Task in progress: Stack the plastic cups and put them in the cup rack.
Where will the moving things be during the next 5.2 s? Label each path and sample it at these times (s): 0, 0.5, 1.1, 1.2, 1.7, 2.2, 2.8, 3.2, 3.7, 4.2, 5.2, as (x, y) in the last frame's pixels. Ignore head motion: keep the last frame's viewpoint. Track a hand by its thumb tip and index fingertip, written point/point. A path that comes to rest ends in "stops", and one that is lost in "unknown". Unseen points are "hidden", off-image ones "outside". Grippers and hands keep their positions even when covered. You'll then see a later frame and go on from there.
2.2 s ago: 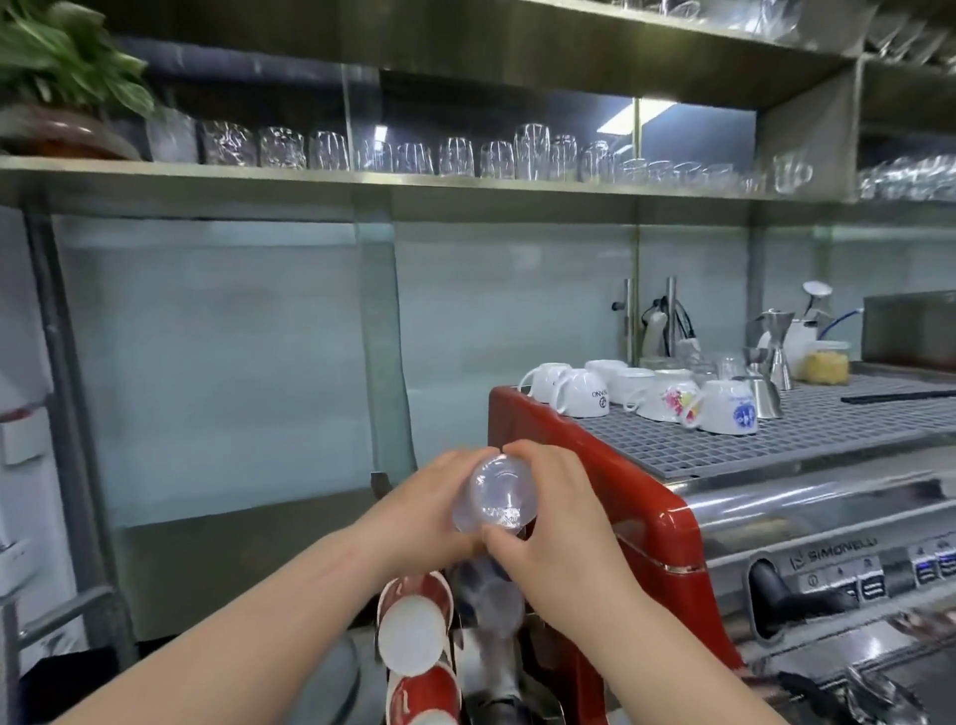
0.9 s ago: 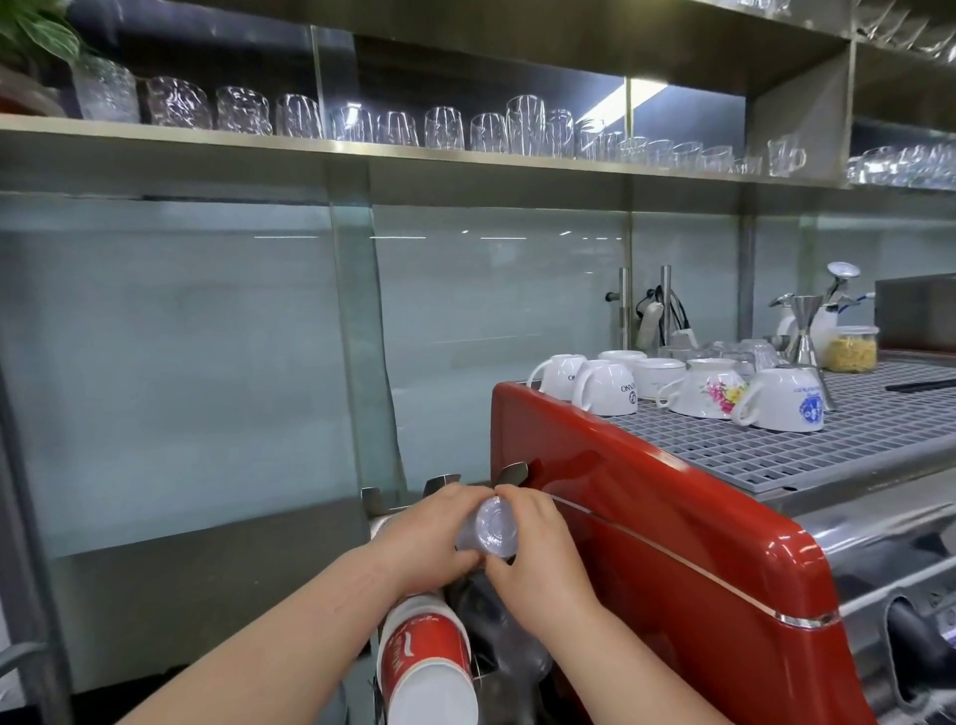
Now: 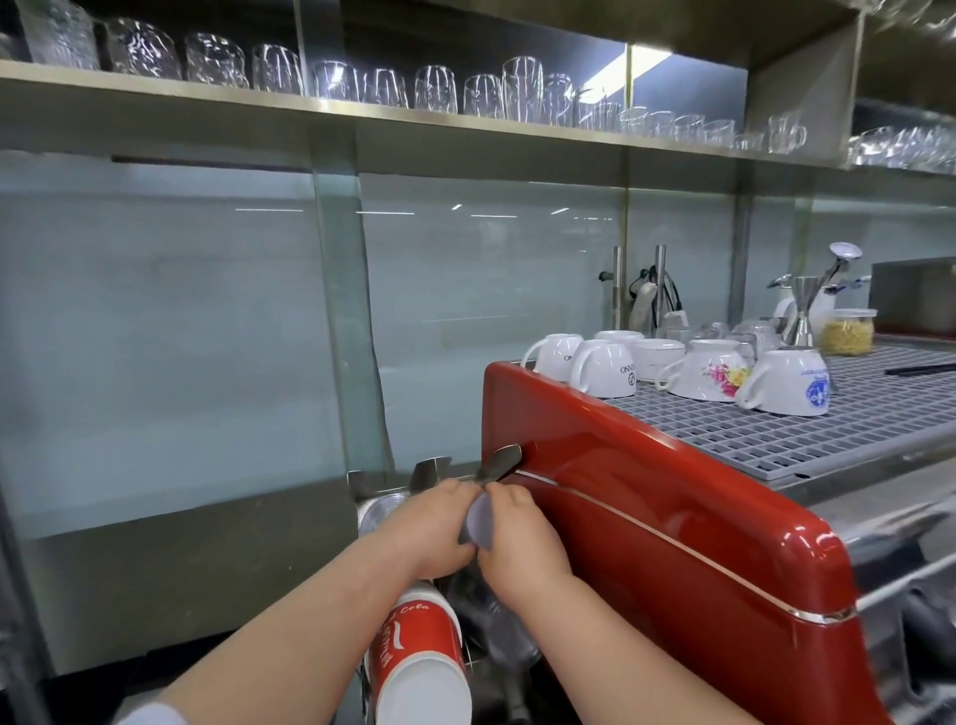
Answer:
clear plastic cup: hidden hidden hidden hidden outside outside outside outside outside outside (623, 665)
left hand: (476, 543)/(486, 502) (461, 552)/(461, 530) (357, 624)/(375, 571) (322, 675)/(349, 609) outside outside outside outside outside outside outside/(629, 576)
right hand: (485, 536)/(486, 485) (497, 547)/(499, 502) (424, 607)/(415, 561) (386, 638)/(372, 587) outside outside outside unknown

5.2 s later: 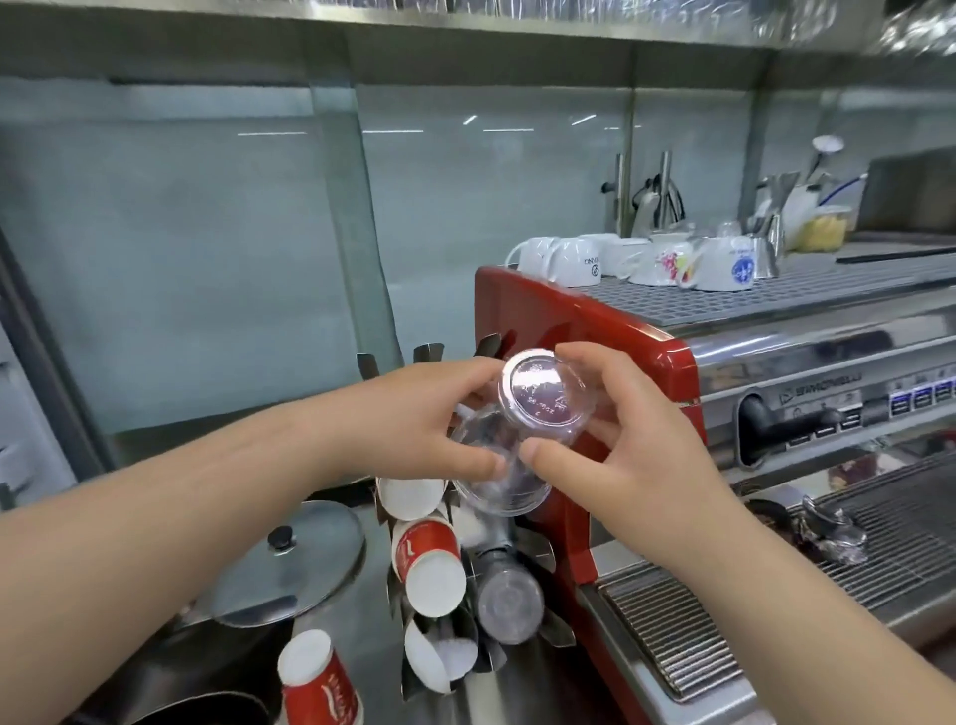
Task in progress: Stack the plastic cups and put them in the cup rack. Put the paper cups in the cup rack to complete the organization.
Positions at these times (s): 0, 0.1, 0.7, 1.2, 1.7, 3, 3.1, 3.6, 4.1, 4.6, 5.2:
clear plastic cup: (523, 423) (519, 423) (502, 451) (492, 449) (488, 448) (480, 453) (480, 453) (480, 455) (481, 471) stops
left hand: (509, 463)/(541, 382) (507, 466)/(537, 388) (478, 463)/(523, 414) (474, 465)/(510, 419) (467, 455)/(509, 417) (470, 456)/(482, 446) (468, 453)/(480, 446) (460, 450)/(475, 450) (415, 416)/(435, 402) (231, 517)/(267, 486) (242, 704)/(247, 633)
right hand: (520, 451)/(547, 348) (514, 460)/(541, 361) (495, 481)/(514, 410) (488, 474)/(503, 410) (489, 473)/(500, 411) (483, 466)/(488, 420) (484, 469)/(486, 419) (481, 480)/(493, 445) (440, 441)/(450, 425) (285, 503)/(284, 470) (271, 663)/(274, 590)

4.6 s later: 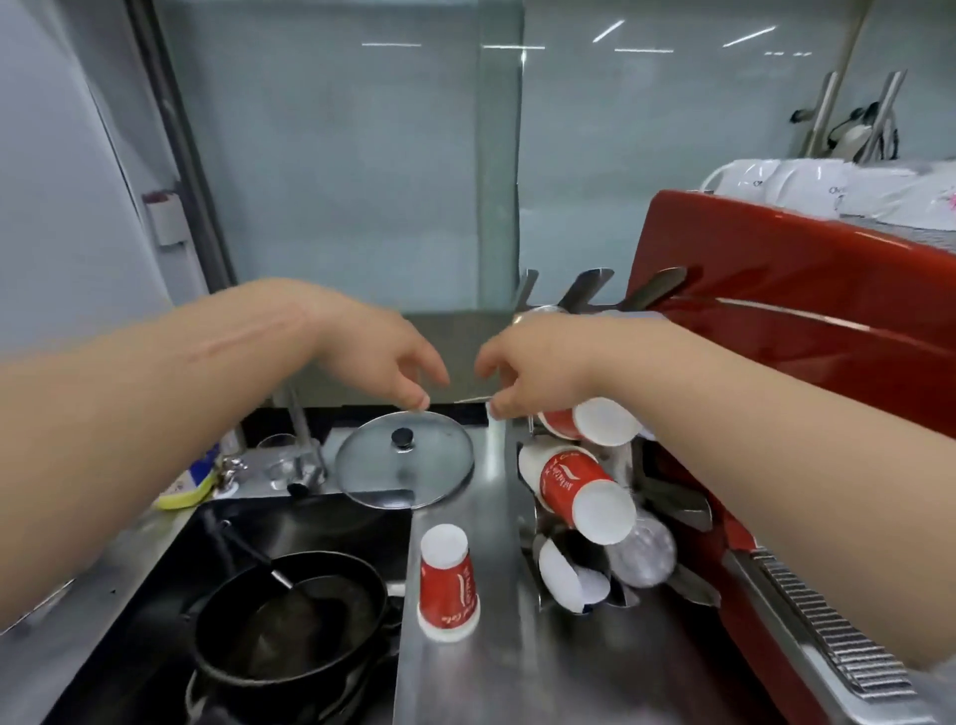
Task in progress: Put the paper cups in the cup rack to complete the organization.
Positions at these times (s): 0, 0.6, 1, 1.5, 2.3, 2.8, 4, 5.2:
red paper cup stack: (447, 582) (447, 582) (447, 582) (437, 574) (462, 598) (528, 613) (625, 552) (596, 503)
left hand: (428, 404)/(450, 383) (398, 571)/(398, 513) (435, 610)/(414, 545) (449, 623)/(441, 577) (467, 658)/(459, 586) (525, 668)/(509, 560) (614, 598)/(624, 498) (591, 535)/(595, 453)
right hand: (484, 401)/(474, 369) (433, 545)/(433, 482) (426, 558)/(440, 497) (423, 564)/(438, 506) (443, 598)/(474, 505) (516, 657)/(525, 549) (622, 620)/(625, 530) (592, 541)/(595, 471)

